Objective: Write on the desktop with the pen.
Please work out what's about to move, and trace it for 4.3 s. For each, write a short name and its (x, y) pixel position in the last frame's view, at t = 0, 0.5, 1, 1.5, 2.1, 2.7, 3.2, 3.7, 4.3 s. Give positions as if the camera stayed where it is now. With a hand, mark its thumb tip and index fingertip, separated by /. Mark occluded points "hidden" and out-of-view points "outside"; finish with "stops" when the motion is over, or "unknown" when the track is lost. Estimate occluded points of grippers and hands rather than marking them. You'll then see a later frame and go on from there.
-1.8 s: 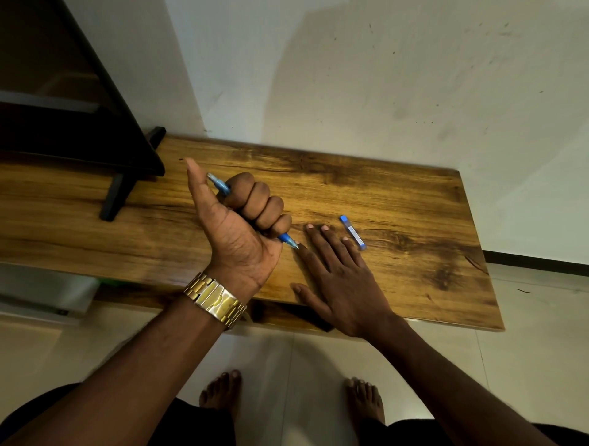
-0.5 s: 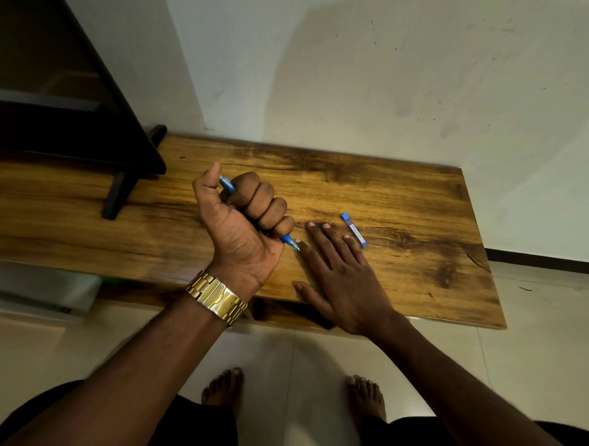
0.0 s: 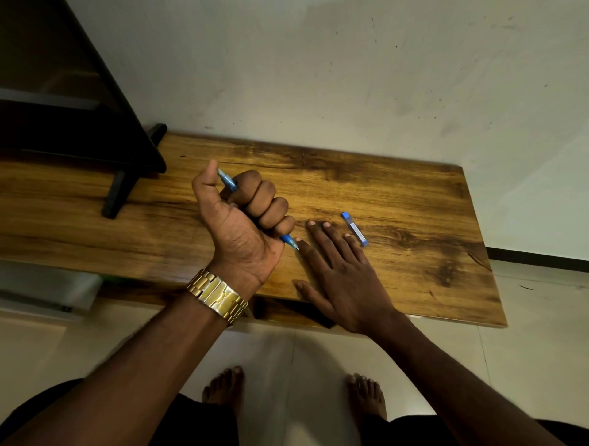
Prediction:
left hand: (220, 161)/(239, 208) (219, 160)/(238, 207) (209, 163)/(234, 209) (207, 163)/(234, 208) (219, 159)/(239, 210) (232, 161)/(242, 211) (229, 164)/(242, 210) (210, 163)/(232, 207) (212, 164)/(230, 206)

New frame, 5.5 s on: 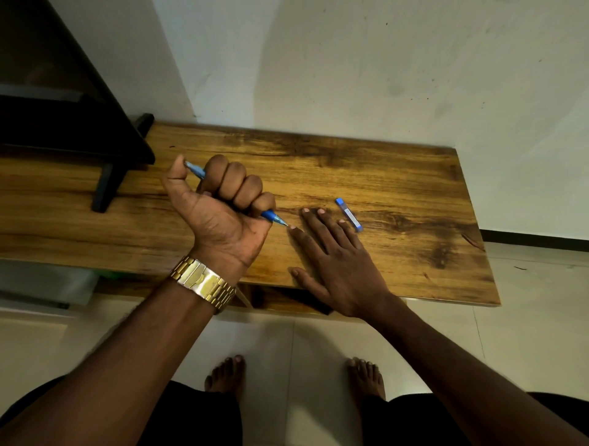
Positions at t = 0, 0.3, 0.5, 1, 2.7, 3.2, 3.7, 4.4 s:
left hand: (190, 156)/(215, 194) (197, 154)/(218, 193) (197, 155)/(217, 193) (202, 151)/(217, 192) unknown
right hand: (295, 265)/(298, 222) (295, 265)/(298, 223) (295, 265)/(297, 223) (294, 264)/(297, 222) (294, 264)/(296, 223) (294, 264)/(297, 224) (296, 256)/(295, 226) (306, 236)/(307, 253)

